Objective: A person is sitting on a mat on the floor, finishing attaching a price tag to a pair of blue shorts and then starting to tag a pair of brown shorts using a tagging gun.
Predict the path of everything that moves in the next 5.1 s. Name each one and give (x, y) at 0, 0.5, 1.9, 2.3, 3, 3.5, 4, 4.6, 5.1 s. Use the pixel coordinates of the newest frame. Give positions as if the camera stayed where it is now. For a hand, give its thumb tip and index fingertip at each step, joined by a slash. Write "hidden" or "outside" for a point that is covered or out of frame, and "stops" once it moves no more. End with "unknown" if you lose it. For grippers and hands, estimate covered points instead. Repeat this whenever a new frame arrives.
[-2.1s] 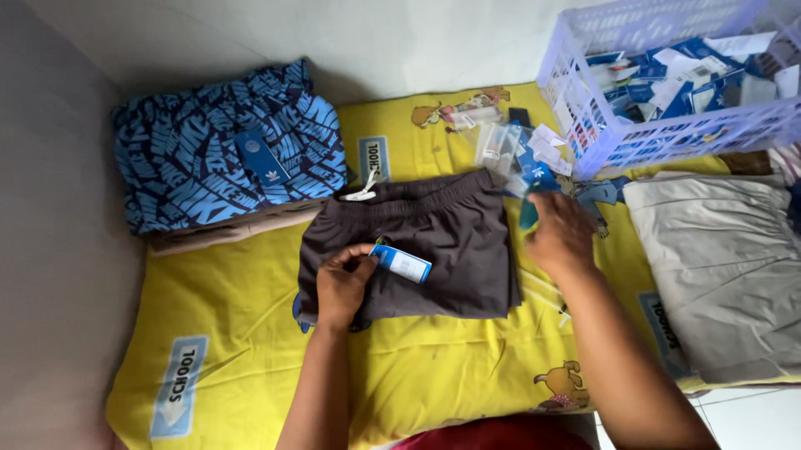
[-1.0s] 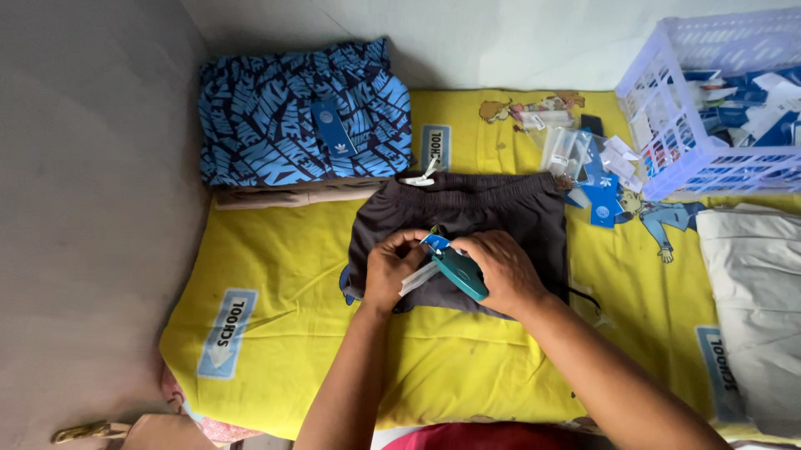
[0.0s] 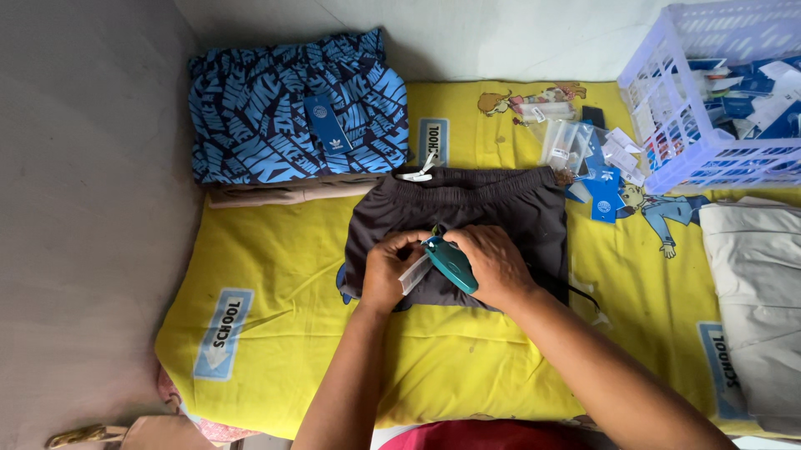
dark brown shorts: (458, 222) (458, 222) (458, 222) (458, 222) (458, 222) (468, 240) (458, 241) stops
green tagging gun: (451, 264) (452, 263) (467, 275) (466, 275) (584, 221) (633, 242) (615, 233) stops
blue tag with barcode: (434, 243) hidden hidden hidden (455, 258) (448, 256) stops
left hand: (427, 250)/(431, 234) (435, 256)/(438, 232) (438, 269)/(445, 248) (434, 270)/(442, 244) (431, 250)/(431, 239) (397, 216)/(371, 214) (401, 217)/(389, 201) (387, 224)/(399, 201) (400, 228)/(411, 209)
right hand: (458, 262)/(444, 233) (459, 264)/(448, 231) (448, 272)/(460, 263) (447, 271)/(461, 262) (597, 237)/(606, 206) (560, 231)/(577, 218) (524, 209)/(539, 207) (494, 211)/(529, 191) (506, 224)/(504, 211)

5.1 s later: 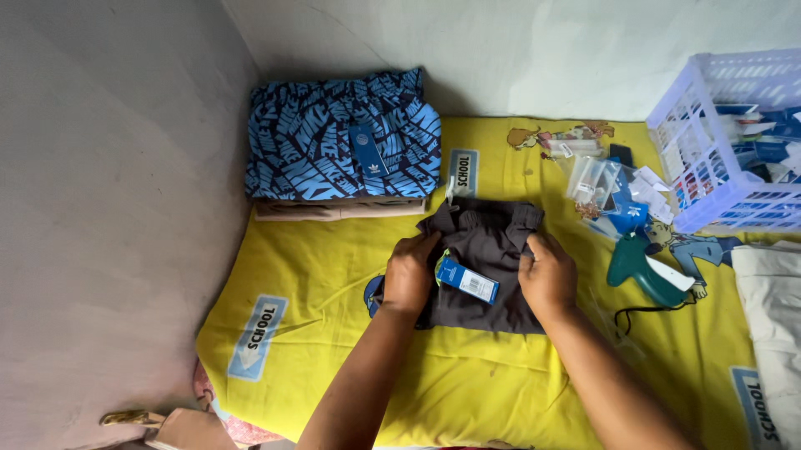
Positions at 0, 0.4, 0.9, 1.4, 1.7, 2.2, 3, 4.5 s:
dark brown shorts: (479, 262) (423, 188) (346, 118) (347, 134) (344, 118) (346, 130) (343, 118) (366, 134)
blue tag with barcode: (468, 280) (422, 229) (340, 135) (355, 149) (352, 139) (344, 141) (359, 143) (359, 146)
light beige shorts: (776, 337) (776, 337) (776, 337) (776, 337) (776, 337) (776, 337) (776, 337) outside
left hand: (427, 252)/(439, 234) (357, 194)/(373, 162) (294, 124)/(275, 85) (320, 138)/(301, 109) (312, 71)/(310, 57) (322, 96)/(306, 85) (334, 131)/(321, 105) (625, 342)/(639, 334)
right hand: (530, 254)/(528, 241) (490, 182)/(488, 180) (387, 111)/(408, 77) (359, 134)/(370, 92) (352, 92)/(370, 59) (359, 111)/(372, 80) (367, 149)/(381, 105) (760, 339)/(778, 320)

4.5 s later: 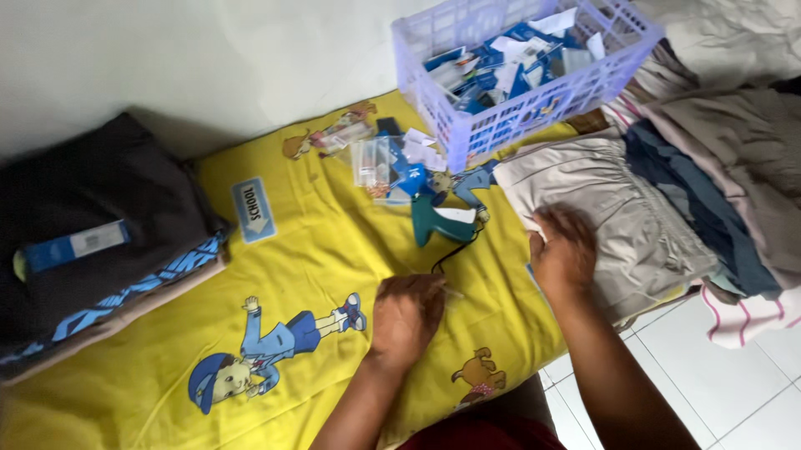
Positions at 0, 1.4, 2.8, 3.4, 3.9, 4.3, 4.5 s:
light beige shorts: (607, 225) (410, 319) (317, 302) stops
left hand: (441, 294)/(447, 282) (328, 344)/(336, 336) (329, 307)/(319, 306) (324, 312)/(323, 306) (329, 299)/(329, 296) (333, 300)/(337, 303) (332, 298)/(336, 299)
right hand: (532, 233)/(534, 213) (459, 268)/(468, 238) (334, 291)/(334, 291) stops

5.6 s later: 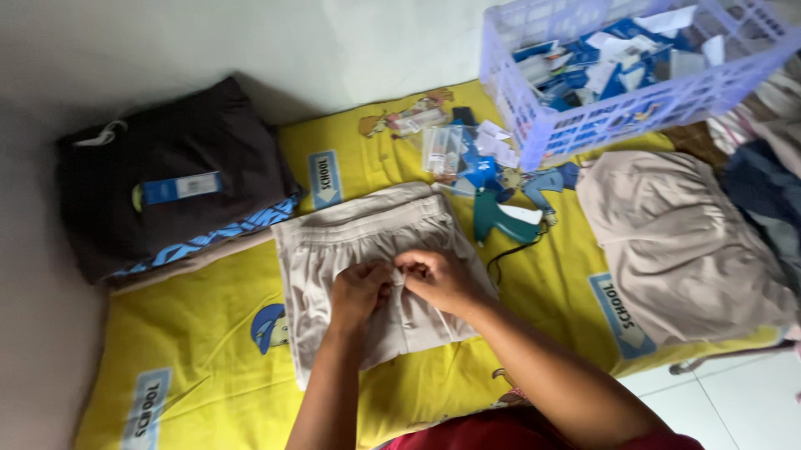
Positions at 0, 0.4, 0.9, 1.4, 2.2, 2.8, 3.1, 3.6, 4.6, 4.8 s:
blue tag with logo: hidden hidden hidden hidden (478, 154) (410, 257) (396, 265) (392, 282) (396, 273) (403, 274)
right hand: (405, 277)/(393, 264) (403, 271)/(394, 261) (408, 252)/(399, 241) (491, 164)/(496, 167) (488, 147)/(501, 133) (418, 259)/(412, 235) (397, 270)/(404, 252) (397, 275)/(382, 274) (385, 271)/(388, 270) (400, 260)/(402, 250)

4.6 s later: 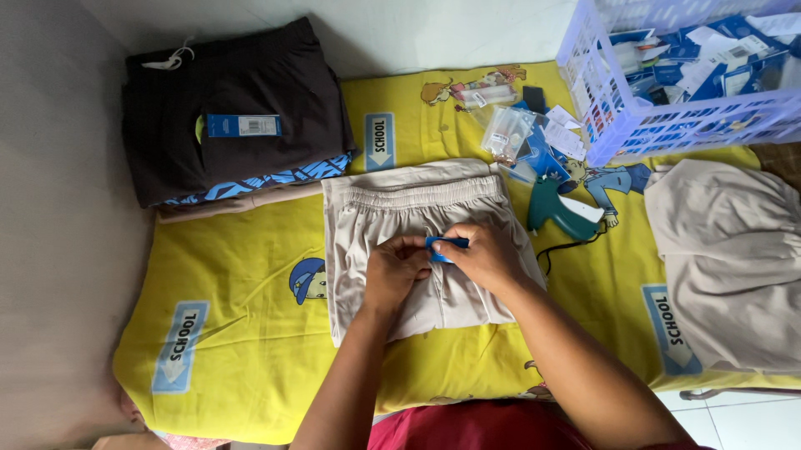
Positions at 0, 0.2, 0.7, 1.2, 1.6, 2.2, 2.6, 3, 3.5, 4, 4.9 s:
green tagging gun: (559, 210) (559, 210) (550, 201) (469, 266) (461, 279) (460, 275) (459, 274) (458, 274) (455, 273) (457, 274) (468, 277)
left hand: (431, 255)/(429, 243) (428, 254)/(426, 244) (428, 256)/(427, 245) (426, 259)/(422, 245) (424, 256)/(424, 243) (426, 256)/(428, 244) (428, 256)/(429, 243) (428, 254)/(430, 243) (433, 260)/(433, 249) (437, 265)/(442, 250) (438, 272)/(436, 250)
right hand: (437, 243)/(439, 244) (455, 235)/(457, 226) (554, 223)/(567, 191) (490, 278)/(468, 241) (474, 276)/(459, 260) (476, 270)/(459, 256) (478, 272)/(459, 257) (477, 269)/(460, 257) (468, 267)/(460, 256) (468, 267)/(458, 256) (458, 279)/(453, 261)

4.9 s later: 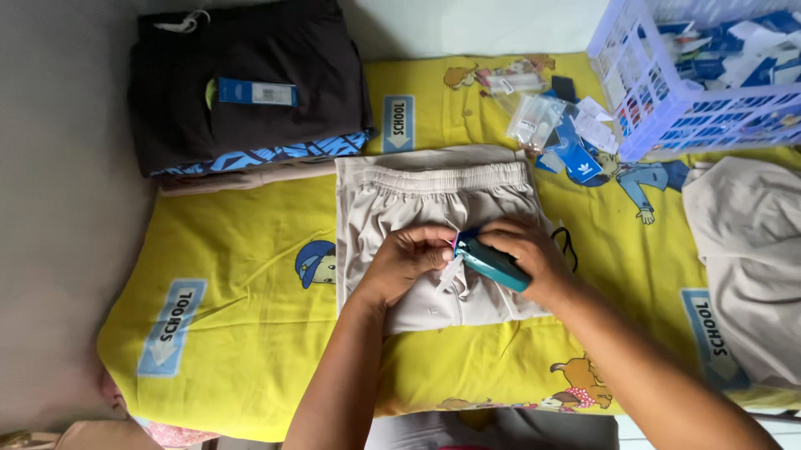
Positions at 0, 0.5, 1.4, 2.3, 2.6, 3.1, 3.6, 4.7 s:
green tagging gun: (492, 264) (493, 260) (490, 257) (524, 241) (568, 197) (598, 189) (605, 203) (605, 203)
light beige shorts: (443, 238) (443, 238) (443, 238) (443, 238) (443, 238) (443, 238) (447, 235) (435, 222)
left hand: (457, 257)/(456, 235) (459, 259)/(457, 237) (460, 266)/(456, 232) (438, 247)/(447, 232) (445, 234)/(451, 233) (429, 222)/(419, 205) (372, 203)/(355, 203) (370, 203)/(369, 161)
right hand: (480, 266)/(475, 246) (476, 267)/(476, 245) (476, 264)/(476, 241) (515, 258)/(508, 231) (568, 200)/(578, 188) (599, 208)/(623, 164) (502, 190)/(520, 159) (467, 196)/(492, 142)

